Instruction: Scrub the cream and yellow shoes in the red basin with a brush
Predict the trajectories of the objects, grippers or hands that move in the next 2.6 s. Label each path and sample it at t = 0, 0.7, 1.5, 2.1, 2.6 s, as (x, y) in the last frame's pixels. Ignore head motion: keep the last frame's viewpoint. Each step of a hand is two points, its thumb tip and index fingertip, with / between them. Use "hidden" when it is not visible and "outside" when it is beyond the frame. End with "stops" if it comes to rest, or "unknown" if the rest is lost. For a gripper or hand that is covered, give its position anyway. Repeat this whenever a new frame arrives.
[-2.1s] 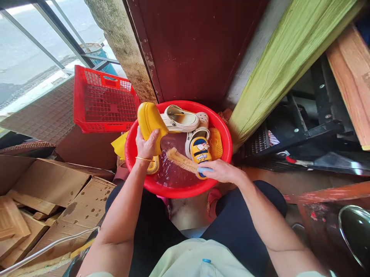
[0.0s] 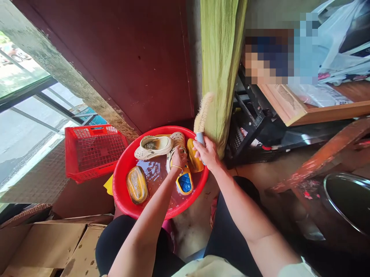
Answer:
scrub brush with blue handle: (202, 118) (161, 179) (156, 168) (157, 165) (152, 181)
yellow and blue cartoon slide: (138, 185) (135, 178) (148, 182) (148, 182) (134, 188)
left hand: (188, 154)/(183, 147) (150, 183)/(140, 176) (153, 190)/(151, 176) (152, 192)/(150, 177) (134, 184)/(136, 180)
right hand: (193, 141)/(194, 142) (172, 189)/(164, 181) (169, 183)/(163, 176) (168, 177)/(164, 171) (161, 196)/(155, 192)

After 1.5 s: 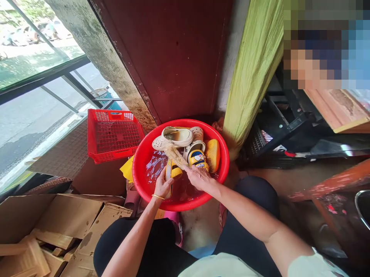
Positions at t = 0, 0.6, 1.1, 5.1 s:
scrub brush with blue handle: (178, 158) (179, 156) (175, 171) (162, 165)
yellow and blue cartoon slide: (172, 171) (173, 171) (160, 175) hidden
left hand: (173, 179)/(170, 166) (173, 182)/(169, 167) (157, 171)/(157, 168) unknown
right hand: (190, 175)/(183, 168) (189, 169)/(185, 163) (184, 187)/(176, 182) (185, 178)/(177, 170)

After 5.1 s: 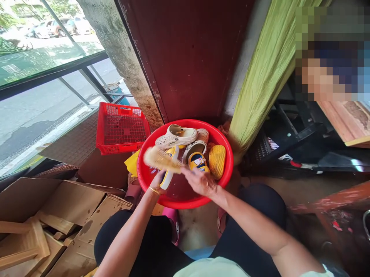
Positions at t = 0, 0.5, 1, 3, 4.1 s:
scrub brush with blue handle: (166, 162) (186, 143) (170, 156) (209, 126) (187, 160)
yellow and blue cartoon slide: hidden hidden (176, 163) (203, 163) (203, 163)
yellow and blue cartoon slide: (198, 164) (198, 164) (198, 164) (195, 171) (177, 177)
right hand: (188, 177)/(181, 168) (197, 164)/(192, 153) (193, 168)/(188, 157) (215, 149)/(213, 139) (196, 176)/(191, 167)

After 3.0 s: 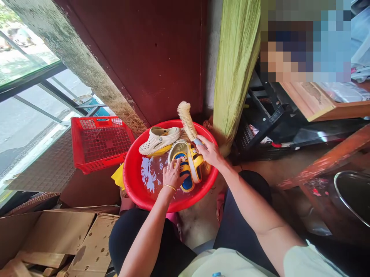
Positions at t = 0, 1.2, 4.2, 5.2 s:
scrub brush with blue handle: (188, 125) (174, 162) (167, 177) (162, 175)
yellow and blue cartoon slide: (184, 172) (167, 182) (142, 172) hidden
left hand: (184, 174)/(181, 160) (166, 183)/(163, 175) (161, 173)/(160, 172) unknown
right hand: (198, 146)/(195, 136) (185, 176)/(180, 168) (177, 186)/(171, 184) (181, 189)/(174, 179)

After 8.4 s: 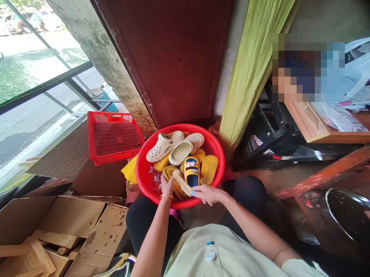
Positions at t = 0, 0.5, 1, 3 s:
scrub brush with blue handle: (183, 185) (180, 172) (183, 170) (182, 176)
yellow and blue cartoon slide: (176, 182) (173, 181) hidden (154, 177)
left hand: (174, 175)/(168, 172) (168, 181)/(163, 178) unknown
right hand: (193, 194)/(190, 191) (192, 186)/(186, 177) (196, 185)/(191, 175) (190, 187)/(187, 187)

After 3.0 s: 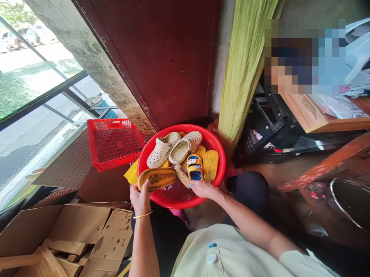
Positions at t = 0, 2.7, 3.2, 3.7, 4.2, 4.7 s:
scrub brush with blue handle: (183, 177) (207, 154) (183, 170) (199, 177) (193, 178) (194, 178)
yellow and blue cartoon slide: (157, 179) (183, 175) stops
cream clog: (185, 147) (185, 147) (185, 147) (185, 147) (185, 146) (177, 157)
right hand: (192, 186)/(190, 187) (209, 172)/(211, 162) (198, 186)/(193, 177) (212, 186)/(204, 180) (204, 186)/(200, 184) (207, 187)/(200, 181)

